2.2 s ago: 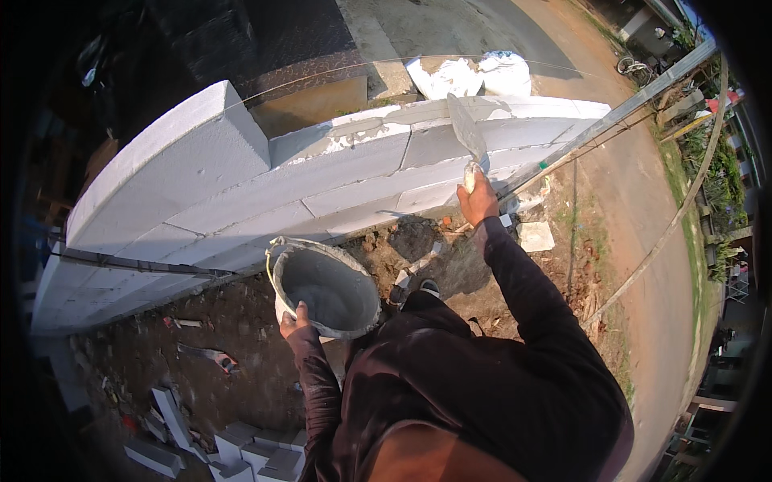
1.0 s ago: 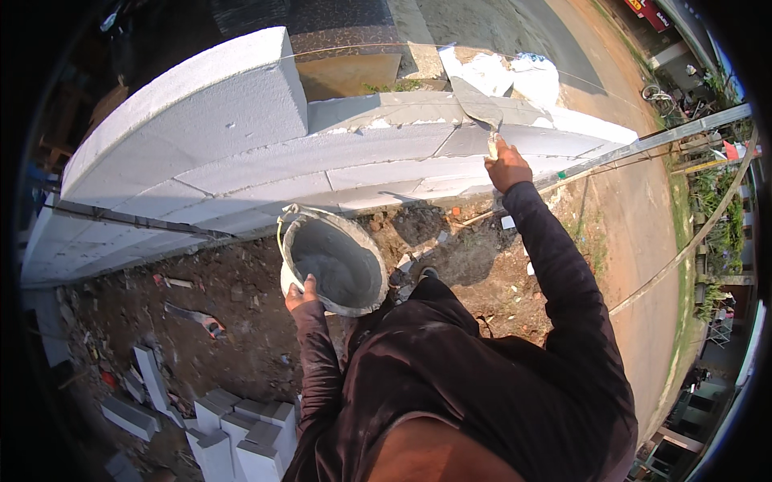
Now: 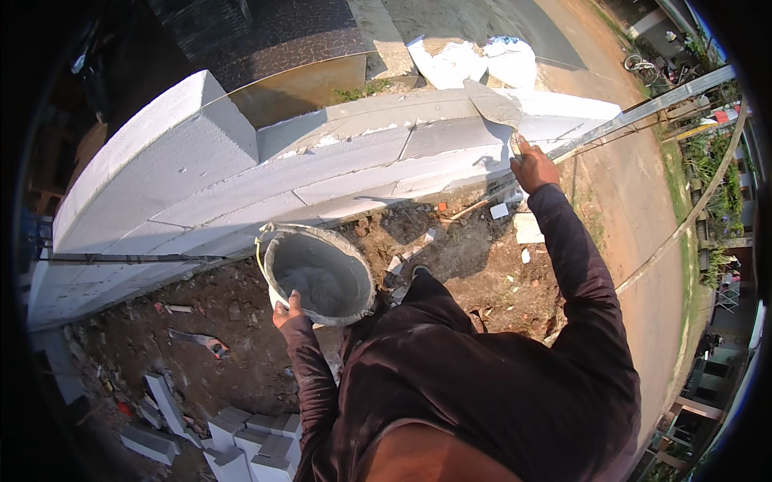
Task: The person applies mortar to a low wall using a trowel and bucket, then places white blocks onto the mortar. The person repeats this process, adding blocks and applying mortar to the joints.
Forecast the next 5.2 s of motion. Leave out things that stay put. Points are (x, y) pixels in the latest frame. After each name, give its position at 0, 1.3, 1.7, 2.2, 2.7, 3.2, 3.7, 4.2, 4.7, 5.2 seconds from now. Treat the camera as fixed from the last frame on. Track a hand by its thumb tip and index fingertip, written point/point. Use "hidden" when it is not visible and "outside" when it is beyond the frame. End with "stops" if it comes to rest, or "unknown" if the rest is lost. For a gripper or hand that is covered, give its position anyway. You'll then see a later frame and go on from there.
mortar bucket: (317, 275) (411, 221) (416, 223) (407, 229) (406, 237) (406, 241) (404, 240) (396, 244) (340, 255) (305, 282)
mason's trowel: (496, 108) (424, 245) (519, 111) (527, 145) (535, 101) (533, 121) (529, 158) (413, 253) (361, 125) (347, 140)
left hand: (293, 292)/(292, 292) (386, 238)/(385, 245) (386, 241)/(386, 247) (378, 246)/(376, 249) (377, 251)/(373, 254) (378, 256)/(372, 256) (381, 256)/(377, 261) (395, 250)/(385, 263) (325, 265)/(325, 274) (291, 293)/(292, 299)
right hand: (515, 162)/(519, 139) (466, 234)/(460, 238) (560, 152)/(555, 141) (542, 179)/(545, 164) (554, 133)/(556, 120) (551, 156)/(552, 145) (545, 200)/(547, 189) (433, 251)/(440, 246) (425, 165)/(417, 145) (393, 185)/(390, 164)

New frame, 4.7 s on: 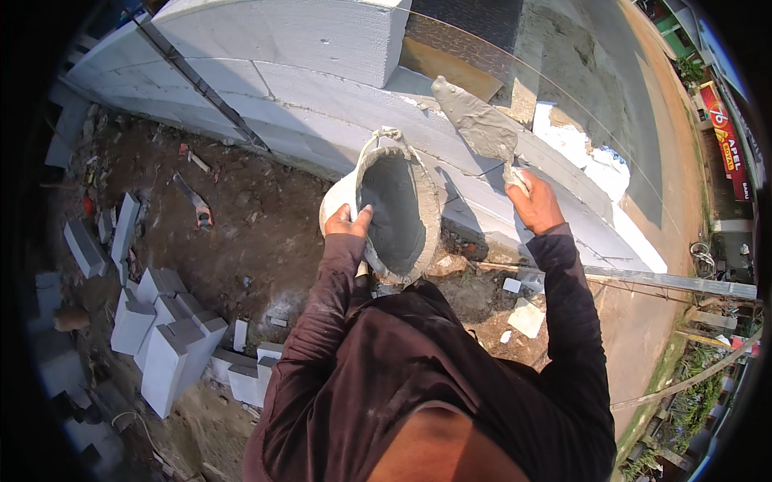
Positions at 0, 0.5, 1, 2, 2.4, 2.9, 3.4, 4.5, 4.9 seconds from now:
mortar bucket: (386, 211) (337, 211) (334, 210) (331, 204) (327, 207) (336, 208) (390, 222) (488, 250) (465, 251)
mason's trowel: (481, 127) (460, 130) (470, 132) (529, 152) (436, 160) (472, 178) (462, 231) (624, 233) (597, 230)
left hand: (369, 209)/(361, 217) (319, 211)/(314, 217) (312, 210)/(307, 216) (306, 205)/(302, 210) (299, 206)/(294, 210) (303, 204)/(298, 205) (367, 218)/(353, 220) (464, 246)/(456, 248) (443, 246)/(433, 249)
right hand: (507, 192)/(510, 174) (468, 191)/(478, 173) (477, 191)/(490, 171) (525, 204)/(539, 200) (433, 209)/(447, 197) (468, 226)/(484, 212) (475, 274)/(483, 262) (618, 281)/(624, 275) (587, 275)/(598, 269)

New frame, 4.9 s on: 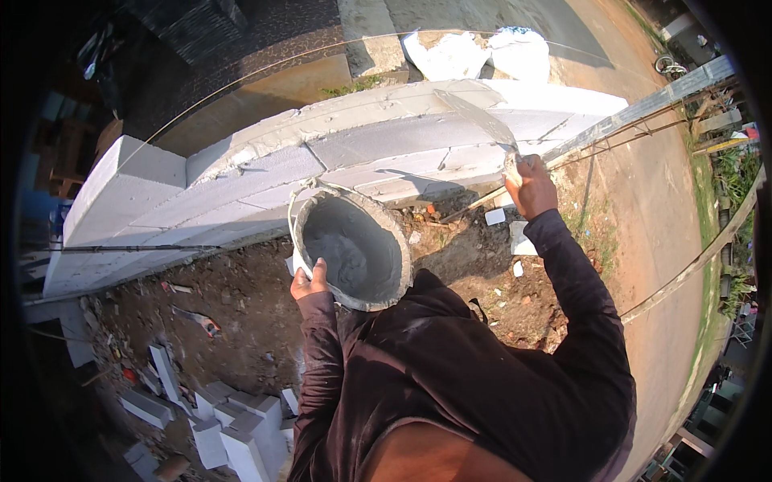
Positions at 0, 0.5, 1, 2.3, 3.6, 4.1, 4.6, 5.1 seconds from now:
mortar bucket: (350, 248) (342, 254) (319, 255) (285, 268) (279, 262) (224, 290) (224, 324) (228, 313)
mason's trowel: (485, 123) (486, 106) (327, 139) (398, 97) (305, 270) (194, 161) (193, 173) (193, 189)
left hand: (319, 260)/(318, 267) (315, 268)/(313, 270) (296, 269)/(297, 272) (266, 279)/(268, 282) (250, 276)/(253, 280) (206, 309)/(208, 315) (206, 339)/(208, 344) (209, 326)/(210, 327)
right hand: (509, 180)/(519, 164) (506, 159)/(519, 146) (357, 196)/(367, 169) (426, 146)/(438, 121) (347, 275)/(352, 272) (200, 236)/(211, 212) (188, 240)/(199, 221) (199, 261)/(206, 239)

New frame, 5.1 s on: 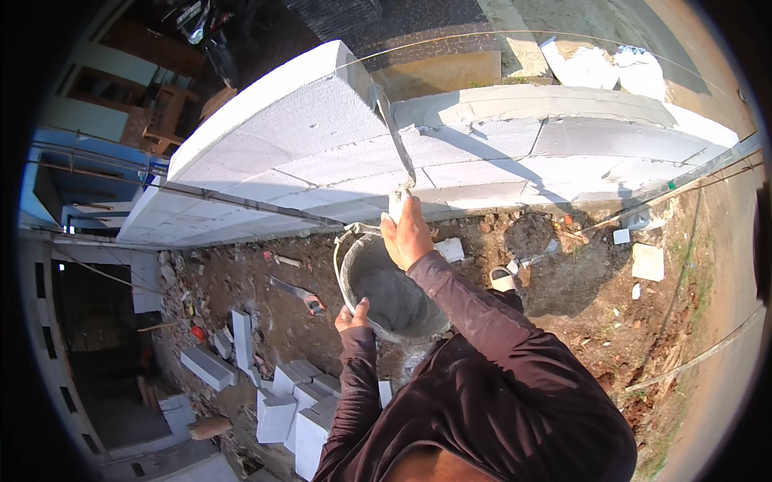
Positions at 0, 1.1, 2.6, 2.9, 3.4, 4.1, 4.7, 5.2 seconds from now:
mortar bucket: (392, 289) (391, 302) (405, 268) (399, 282) (400, 279) (400, 283) (426, 304) (402, 278)
mason's trowel: (396, 139) (381, 126) (422, 135) (385, 69) (400, 117) (382, 72) (470, 269) (430, 263)
left hand: (364, 300)/(363, 302) (365, 313)/(365, 315) (373, 283)/(372, 284) (368, 298)/(367, 300) (367, 297)/(366, 297) (370, 300)/(368, 300) (416, 324)/(417, 326) (406, 296)/(409, 299)
right hand: (387, 221)/(401, 198) (362, 215)/(383, 182) (425, 194)/(433, 190) (387, 135)/(400, 129) (396, 179)/(406, 179) (394, 146)/(405, 131) (499, 300)/(503, 295) (461, 280)/(462, 274)

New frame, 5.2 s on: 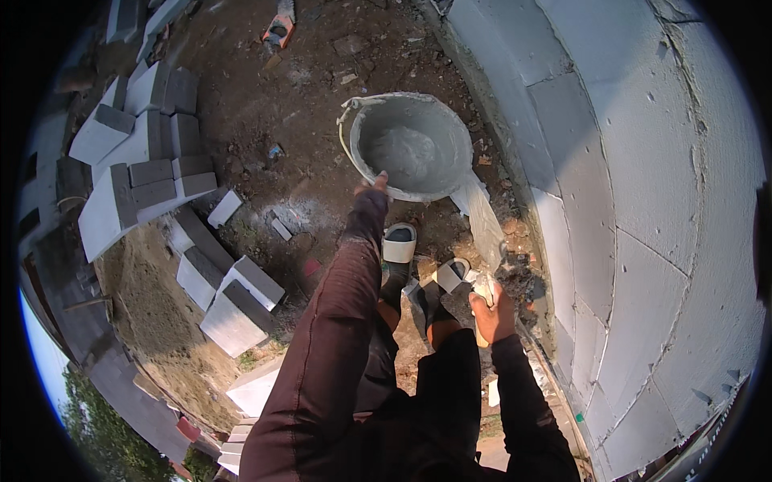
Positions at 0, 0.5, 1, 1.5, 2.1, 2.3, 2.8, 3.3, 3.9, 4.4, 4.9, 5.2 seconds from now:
mortar bucket: (410, 147) (391, 141) stops
mason's trowel: (485, 231) (403, 159) stops
large white block: (106, 213) (106, 213) (106, 213) (103, 212) (66, 244) (71, 223) (81, 220) (99, 240) outside hidden hidden hidden
left hand: (390, 176)/(384, 178) (346, 287)/(339, 286) (276, 354)/(287, 352) (139, 221)/(158, 224) (105, 230)/(106, 257) (104, 197)/(99, 226) (122, 235)/(139, 238) (168, 241)/(204, 227) (382, 422)/(393, 382) outside unknown
right hand: (475, 295)/(480, 285) (449, 192)/(459, 175) (433, 236)/(448, 234) (121, 163)/(124, 133) (96, 207)/(112, 190) (83, 219)/(89, 185) (93, 217)/(91, 188) (112, 285)/(102, 219) outside unknown

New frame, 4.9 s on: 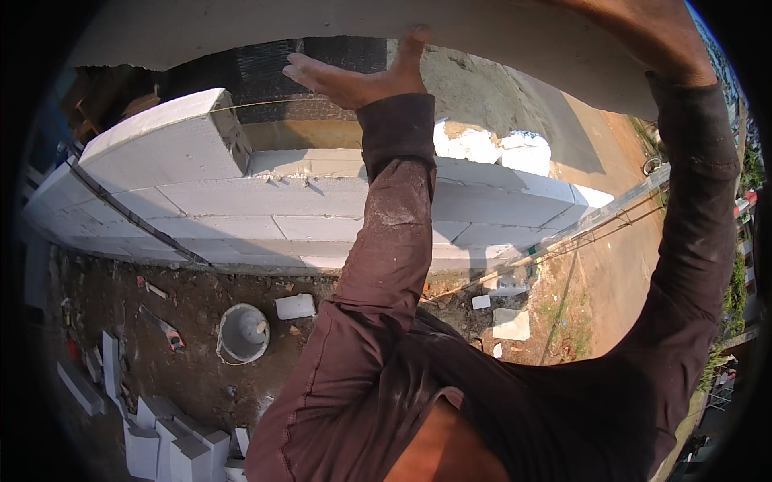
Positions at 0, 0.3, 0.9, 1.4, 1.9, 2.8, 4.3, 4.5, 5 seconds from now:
large white block: (386, 30) (408, 44) (410, 94) (382, 124) (365, 134) (376, 143) (378, 141) (378, 141) (392, 156)
left hand: (439, 40)/(312, 60) (420, 73)/(319, 101) (423, 124)/(412, 143) (404, 157)/(386, 181) (246, 154)/(230, 158) (272, 154)/(250, 169) (232, 164)/(211, 175) (205, 124)/(194, 115) (202, 98)/(194, 107)

